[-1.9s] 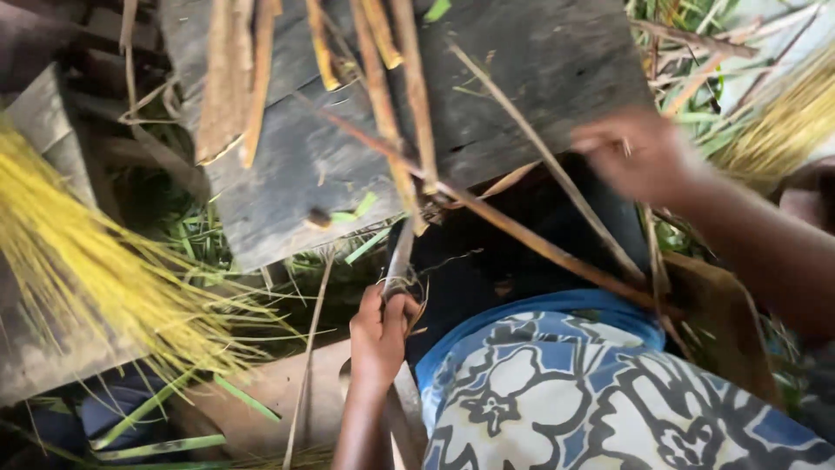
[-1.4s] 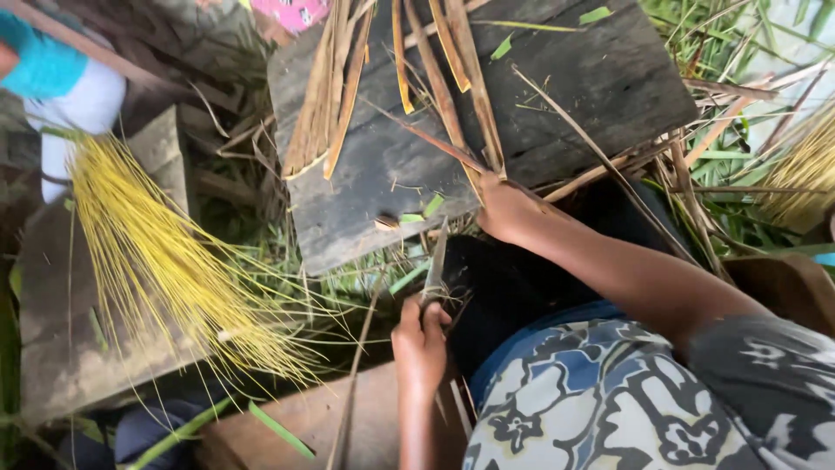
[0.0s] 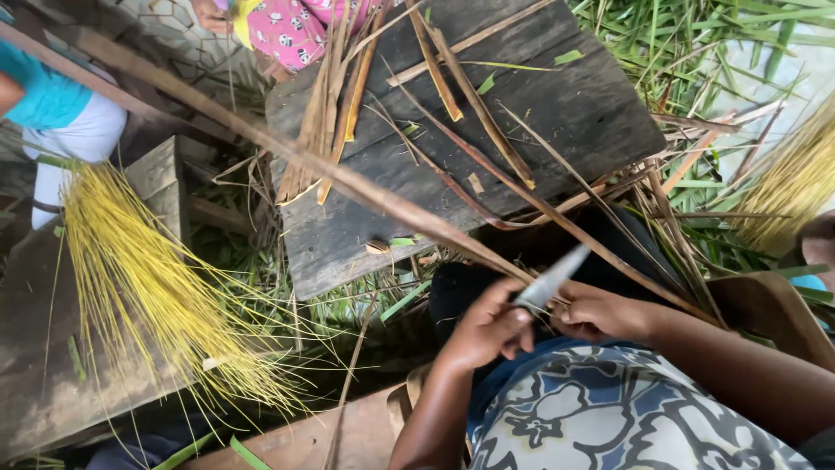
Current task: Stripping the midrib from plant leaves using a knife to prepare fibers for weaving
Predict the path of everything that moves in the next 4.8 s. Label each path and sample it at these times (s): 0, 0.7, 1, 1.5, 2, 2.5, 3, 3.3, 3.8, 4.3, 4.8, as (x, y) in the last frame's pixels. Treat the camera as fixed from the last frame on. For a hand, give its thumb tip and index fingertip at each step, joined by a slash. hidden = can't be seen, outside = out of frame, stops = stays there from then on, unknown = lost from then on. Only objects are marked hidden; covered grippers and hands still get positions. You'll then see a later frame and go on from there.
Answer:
knife with a pointed steel blade: (532, 298) (537, 298) (520, 282) (527, 286) (519, 275) (479, 266) (505, 274) (503, 273) (476, 261) (492, 268) (492, 266)
long dried palm leaf with its midrib: (333, 172) (356, 177) (332, 239) (301, 280) (374, 199) (400, 217) (418, 196) (416, 200) (418, 233) (435, 230) (443, 226)
left hand: (523, 315)/(532, 284) (528, 317)/(534, 272) (514, 303)/(519, 266) (519, 303)/(525, 282) (516, 299)/(518, 276) (482, 284)/(479, 262) (508, 292)/(501, 268) (503, 290)/(497, 264) (477, 281)/(471, 258) (499, 283)/(487, 260) (492, 281)/(480, 256)
right hand: (557, 321)/(575, 332) (546, 287)/(532, 297) (533, 295)/(534, 290) (514, 314)/(530, 311) (520, 289)/(541, 307) (530, 306)/(536, 297) (529, 278)/(529, 297) (525, 287)/(523, 303) (551, 303)/(548, 319) (501, 316)/(502, 284) (518, 283)/(511, 279)

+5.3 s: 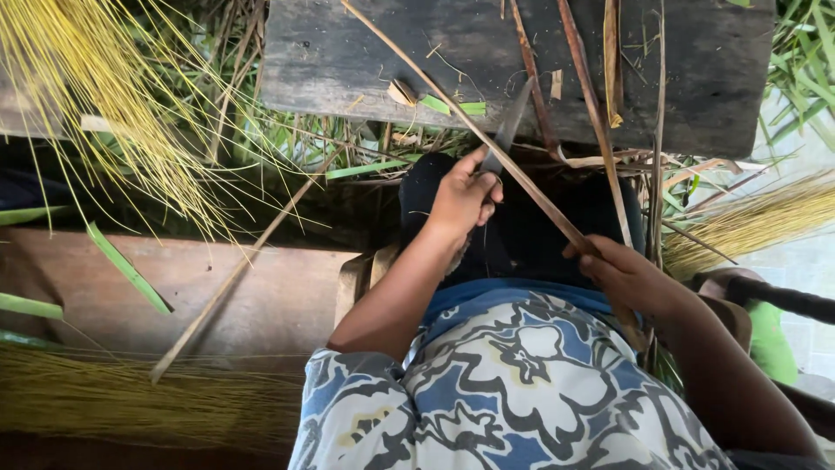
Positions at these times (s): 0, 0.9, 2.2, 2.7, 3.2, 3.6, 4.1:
knife with a pointed steel blade: (494, 157) (375, 125) (440, 140) (534, 210) (490, 187) (483, 177) (481, 178)
long dried palm leaf with its midrib: (502, 157) (627, 214) outside (675, 105) (556, 79) (531, 92) (528, 93)
brown dried leaf blade strip: hidden hidden (732, 175) (742, 191) stops
left hand: (488, 175)/(486, 148) (382, 139)/(363, 107) (452, 153)/(444, 131) (560, 251)/(544, 193) (516, 210)/(498, 177) (510, 199)/(490, 163) (510, 200)/(488, 164)
right hand: (586, 255)/(569, 248) (710, 327)/(694, 307) (793, 225)/(805, 227) (621, 178)/(625, 175) (715, 305)/(695, 306) outside (626, 428)/(597, 401)

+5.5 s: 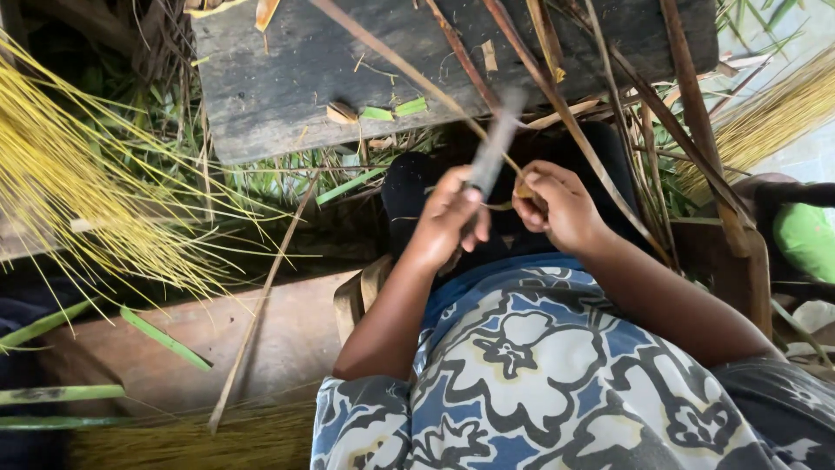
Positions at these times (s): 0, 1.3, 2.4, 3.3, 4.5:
knife with a pointed steel blade: (481, 176) (520, 213) (501, 183) (478, 170) (502, 186)
long dried palm leaf with its midrib: (417, 76) (396, 123) (446, 115) (439, 128) (451, 121)
left hand: (473, 192)/(484, 171) (504, 229)/(522, 187) (495, 201)/(499, 163) (473, 187)/(474, 150) (493, 202)/(497, 167)
right hand: (527, 176)/(518, 190) (536, 201)/(527, 208) (537, 210)/(523, 208) (551, 228)/(537, 226) (545, 211)/(535, 207)

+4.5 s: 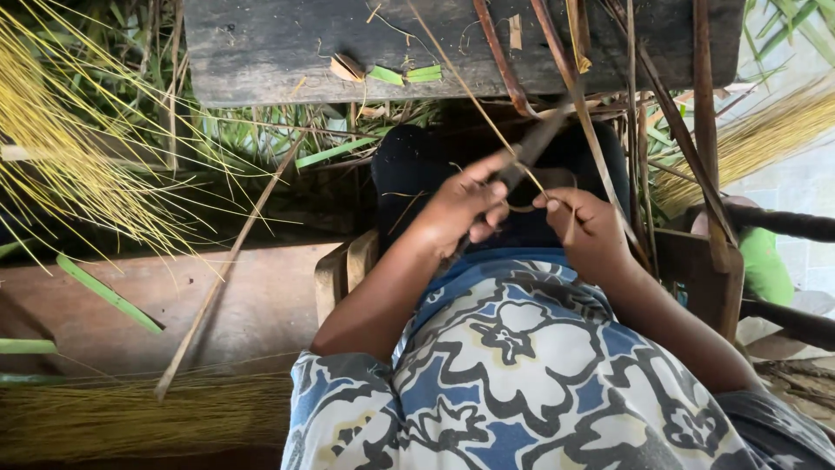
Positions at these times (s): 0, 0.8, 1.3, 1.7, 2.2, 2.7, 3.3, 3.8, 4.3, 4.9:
knife with a pointed steel blade: (513, 172) (522, 185) (492, 159) (527, 186) (489, 160) (453, 148) (519, 184) (470, 154) (426, 132) (539, 209)
long dried palm leaf with its midrib: (470, 94) (482, 94) (472, 102) (479, 98) (469, 105) (465, 124) (490, 116) (494, 150) (542, 149) (495, 103)
left hand: (502, 188)/(510, 151) (515, 202)/(523, 157) (487, 178)/(492, 134) (517, 207)/(528, 162) (482, 179)/(488, 134) (454, 157)/(454, 112) (510, 202)/(518, 160) (468, 168)/(472, 125) (426, 142)/(421, 103) (526, 227)/(549, 175)
right hand: (553, 204)/(542, 199) (544, 184)/(536, 175) (559, 203)/(549, 194) (561, 201)/(556, 191) (569, 222)/(565, 214) (581, 241)/(577, 231) (557, 207)/(550, 202) (567, 237)/(564, 231) (589, 235)/(585, 226) (554, 187)/(548, 200)

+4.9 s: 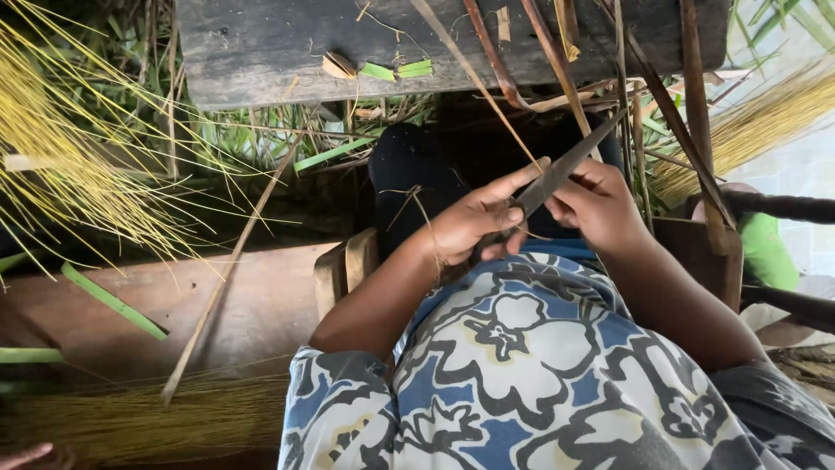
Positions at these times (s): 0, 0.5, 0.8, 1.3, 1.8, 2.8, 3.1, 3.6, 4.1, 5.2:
knife with a pointed steel blade: (534, 196) (539, 206) (524, 184) (499, 164) (472, 151) (516, 183) (489, 169) (410, 127) (521, 187) (510, 180)
long dried palm leaf with its midrib: (485, 94) (512, 137) (518, 130) (507, 135) (504, 150) (480, 89) (476, 110) (548, 128) (468, 82) (455, 84)
left hand: (521, 214)/(541, 162) (523, 226)/(550, 176) (515, 203)/(530, 149) (493, 185)/(501, 133) (471, 164)/(472, 115) (507, 200)/(519, 153) (485, 183)/(495, 134) (415, 146)/(404, 93) (511, 203)/(524, 150) (504, 197)/(513, 142)
right hand: (547, 175)/(542, 187) (565, 195)/(548, 198) (553, 191)/(546, 202) (563, 214)/(554, 225) (582, 234)/(573, 243) (545, 187)/(535, 181) (550, 196)/(539, 192) (598, 202)/(582, 203) (530, 167)/(524, 160) (527, 162)/(535, 175)

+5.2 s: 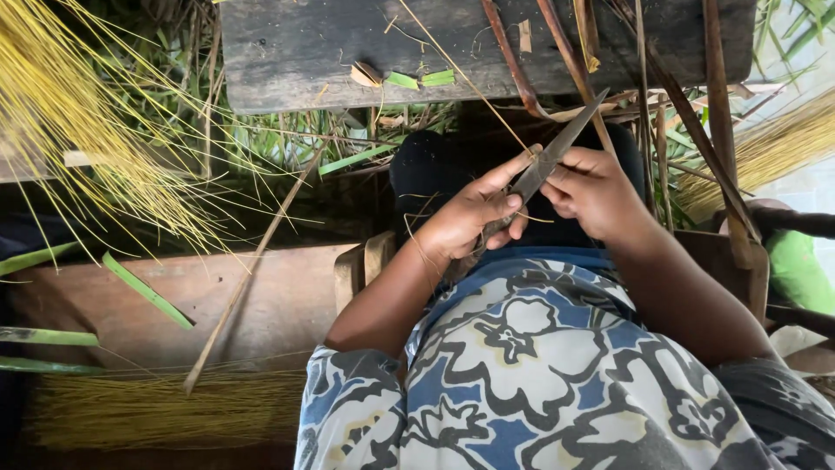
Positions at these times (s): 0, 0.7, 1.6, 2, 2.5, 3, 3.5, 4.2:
knife with a pointed steel blade: (527, 184) (503, 165) (527, 190) (508, 170) (467, 152) (474, 153) (524, 185) (465, 150)
long dried palm leaf with its midrib: (476, 91) (481, 106) (487, 97) (478, 102) (513, 88) (469, 111) (477, 100) (470, 117)
left hand: (521, 200)/(531, 148) (498, 181)/(504, 138) (524, 203)/(540, 150) (504, 185)/(513, 142) (470, 156)/(470, 116) (477, 161)/(482, 118) (519, 201)/(535, 152) (465, 155)/(468, 114)
right hand: (545, 168)/(552, 180) (556, 193)/(547, 194) (544, 174)/(540, 188) (544, 182)/(534, 177) (569, 175)/(558, 171) (548, 186)/(534, 180) (545, 167)/(539, 190) (555, 197)/(540, 199)

